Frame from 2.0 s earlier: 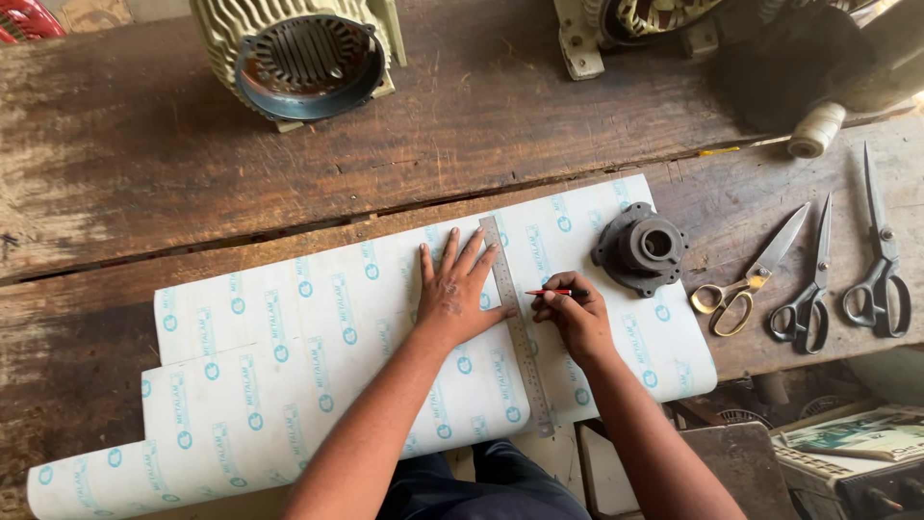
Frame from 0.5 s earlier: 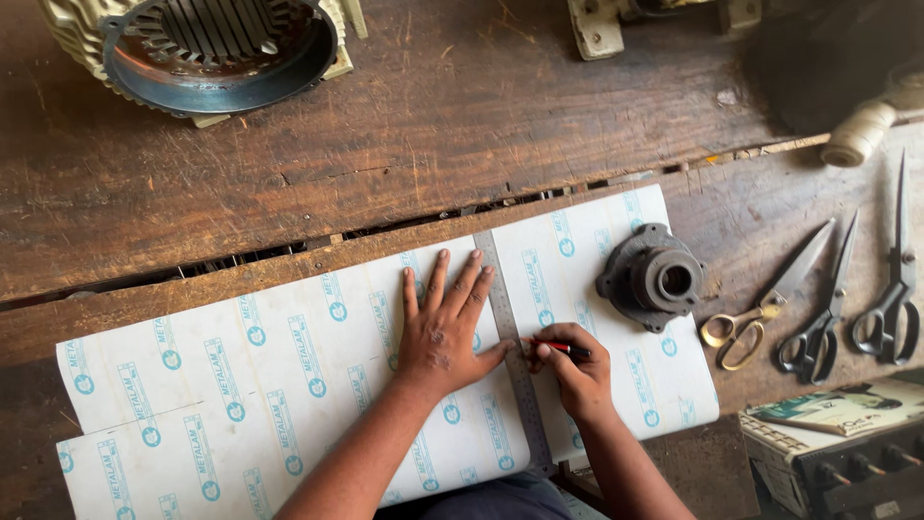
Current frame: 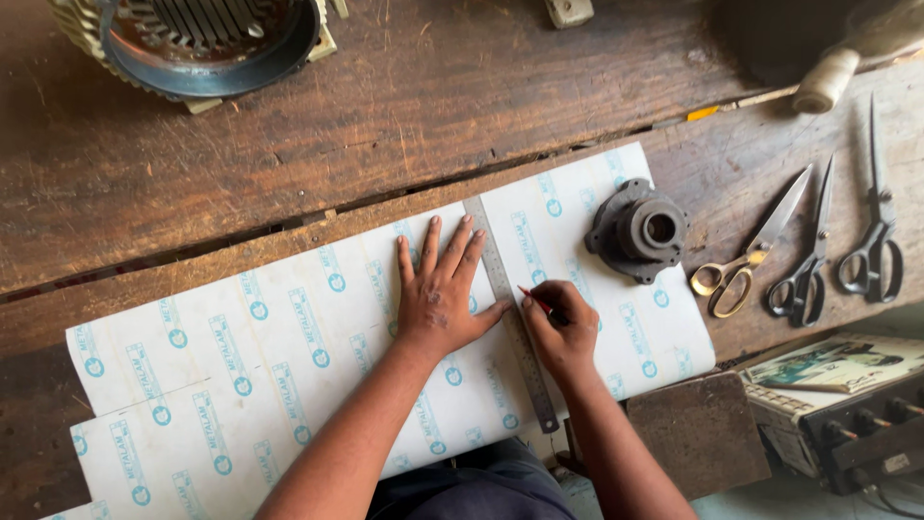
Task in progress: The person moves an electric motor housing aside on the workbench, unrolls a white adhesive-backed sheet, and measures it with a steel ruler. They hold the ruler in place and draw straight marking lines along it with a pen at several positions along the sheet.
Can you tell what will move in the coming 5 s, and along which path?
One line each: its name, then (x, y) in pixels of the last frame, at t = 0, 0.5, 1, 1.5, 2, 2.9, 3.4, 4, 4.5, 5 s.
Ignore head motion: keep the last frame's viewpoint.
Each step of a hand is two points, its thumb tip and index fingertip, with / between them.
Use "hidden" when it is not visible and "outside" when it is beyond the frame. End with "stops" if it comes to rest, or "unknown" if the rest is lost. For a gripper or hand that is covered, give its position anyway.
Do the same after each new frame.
steel ruler: (511, 315) (512, 318) (514, 318) (512, 318) (511, 319) (550, 300) (558, 299) (556, 300) (608, 282) (618, 273)
red and black pencil: (540, 303) (531, 300) (532, 301) (530, 303) (535, 301) (586, 290) (668, 188) (641, 245) (659, 255) (663, 260)
dark round metal flange: (640, 231) (640, 231) (640, 231) (640, 231) (640, 231) (640, 231) (632, 221) (734, 163) stops
left hand: (505, 305)/(478, 233) (505, 310)/(479, 236) (507, 310)/(480, 236) (507, 311)/(479, 236) (507, 312)/(479, 236) (548, 284)/(522, 214) (554, 279)/(530, 211) (551, 282)/(527, 213) (610, 266)/(585, 191) (620, 259)/(589, 189)
right hand: (528, 299)/(536, 291) (522, 297)/(525, 291) (521, 298)/(523, 291) (519, 299)/(524, 293) (522, 297)/(528, 293) (585, 286)/(575, 271) (598, 248)/(650, 181) (606, 276)/(632, 232) (627, 277)/(639, 251) (626, 285)/(642, 255)

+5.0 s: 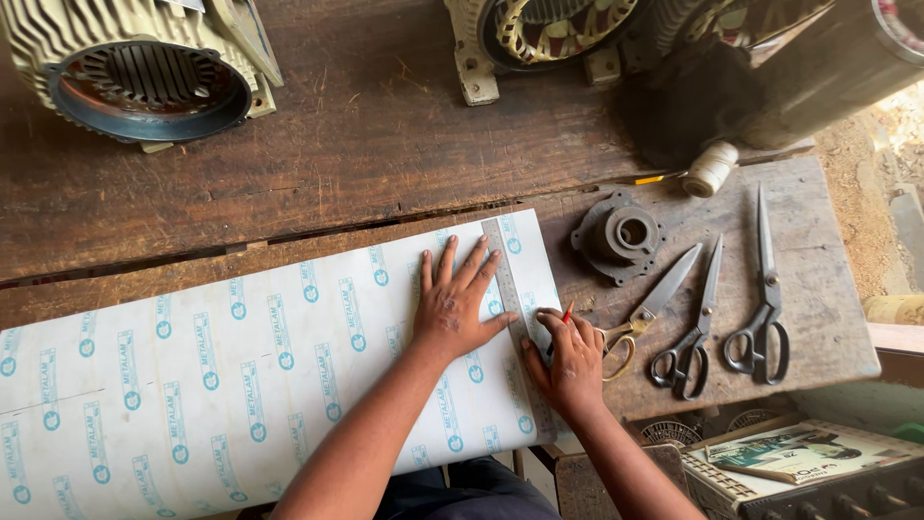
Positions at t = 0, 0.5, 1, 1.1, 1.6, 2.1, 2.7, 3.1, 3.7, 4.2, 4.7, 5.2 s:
steel ruler: (518, 329) (518, 332) (518, 334) (519, 335) (518, 333) (518, 328) (518, 331) (518, 331) (516, 331) (514, 332) (511, 330) (485, 318)
red and black pencil: (562, 322) (564, 334) (565, 337) (566, 338) (569, 339) (548, 319) (543, 319) (540, 320) (540, 321) (536, 324) (585, 315) (664, 203)
left hand: (520, 317)/(497, 248) (512, 328)/(495, 258) (512, 332)/(495, 261) (514, 331)/(495, 261) (514, 329)/(494, 257) (517, 330)/(499, 255) (519, 331)/(500, 258) (519, 332)/(499, 259) (519, 332)/(498, 260) (516, 334)/(496, 260) (506, 323)/(490, 256) (494, 293)/(487, 253)
right hand: (528, 342)/(543, 315) (529, 352)/(543, 322) (529, 358)/(543, 326) (529, 358)/(544, 325) (543, 351)/(545, 328) (538, 313)/(543, 308) (534, 315)/(539, 310) (532, 315)/(536, 311) (530, 316)/(535, 310) (534, 315)/(535, 312) (548, 336)/(554, 318) (582, 242)/(644, 191)

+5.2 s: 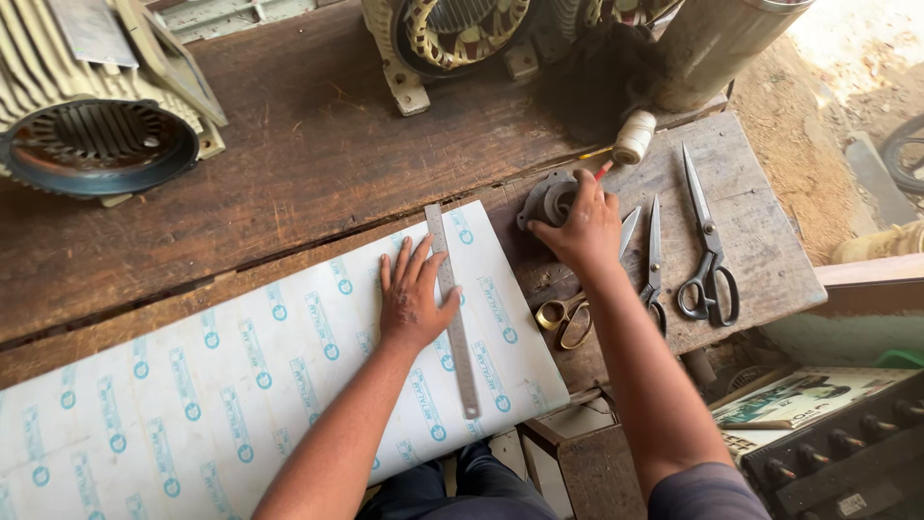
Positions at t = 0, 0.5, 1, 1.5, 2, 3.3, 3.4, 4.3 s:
steel ruler: (452, 311) (431, 313) (424, 321) (176, 449) (88, 467) (45, 484) outside outside
red and black pencil: (599, 175) (516, 354) (455, 391) (347, 443) (268, 441) (289, 439) (288, 435) outside
dark round metal flange: (554, 207) (499, 392) (519, 373) stops
left hand: (457, 286)/(444, 249) (441, 277)/(441, 238) (443, 298)/(438, 258) (191, 437)/(169, 411) (99, 464)/(81, 453) (42, 478)/(43, 424) outside/(27, 468) outside/(61, 508)
right hand: (533, 225)/(580, 168) (496, 428)/(502, 353) (434, 449)/(439, 399) (320, 501)/(330, 452) (251, 504)/(252, 444) (233, 486)/(279, 424) (232, 487)/(281, 423) outside/(60, 517)

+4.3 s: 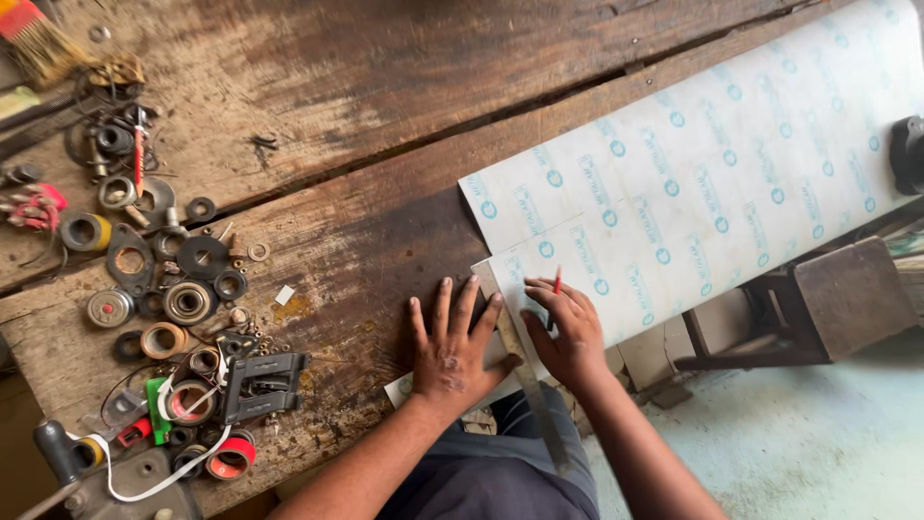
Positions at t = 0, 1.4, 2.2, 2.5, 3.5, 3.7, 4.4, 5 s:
red and black pencil: (556, 293) (531, 288) (517, 290) (533, 297) (516, 289) stops
right hand: (528, 313)/(532, 292) (529, 287)/(524, 278) (510, 286)/(514, 280) (523, 289)/(525, 286) (505, 285)/(509, 277) stops

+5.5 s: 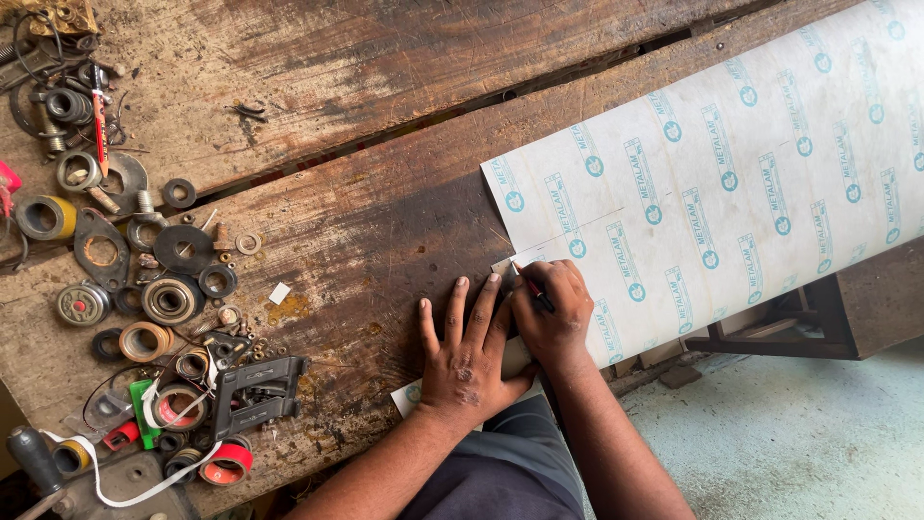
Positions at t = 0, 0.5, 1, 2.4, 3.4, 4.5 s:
steel ruler: (540, 368) (540, 369) (511, 339) (578, 215) (593, 215) (594, 208)
red and black pencil: (533, 286) (545, 276) (644, 263) (636, 271) stops
left hand: (535, 371)/(504, 294) (535, 366)/(507, 292) (505, 319)/(500, 277) (549, 230)/(611, 209) (510, 251)/(598, 212) (508, 251)/(601, 207)
right hand: (523, 279)/(527, 273) (535, 271)/(538, 266) (639, 250)/(638, 246) (632, 259)/(628, 254) (629, 268)/(625, 265) (633, 267)/(628, 265)

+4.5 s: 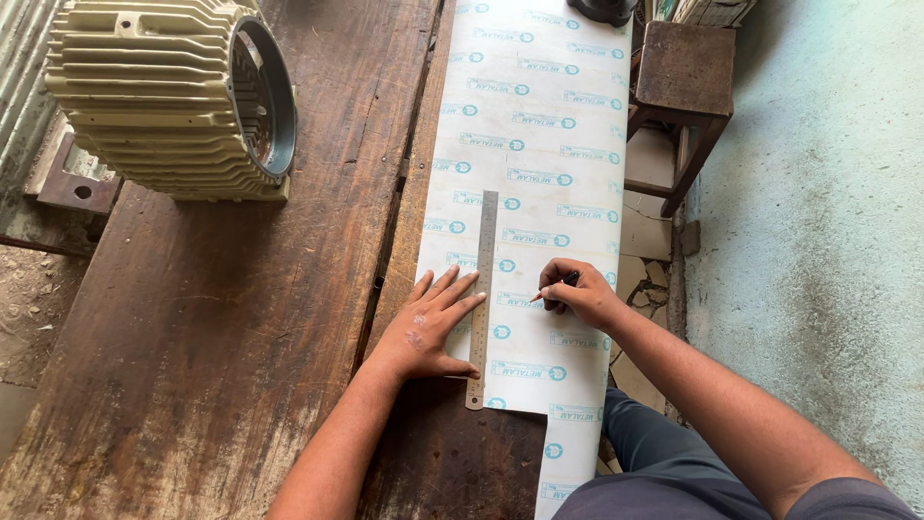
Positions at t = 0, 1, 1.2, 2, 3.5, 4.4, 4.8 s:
red and black pencil: (552, 290) (551, 290) (550, 290) (552, 289) (550, 281) (522, 189) (520, 190)
right hand: (544, 290)/(542, 290) (543, 290)/(542, 289) (543, 290)/(542, 288) (544, 291)/(543, 289) (543, 282)/(542, 282) (508, 189)/(510, 183) (508, 191)/(509, 185)

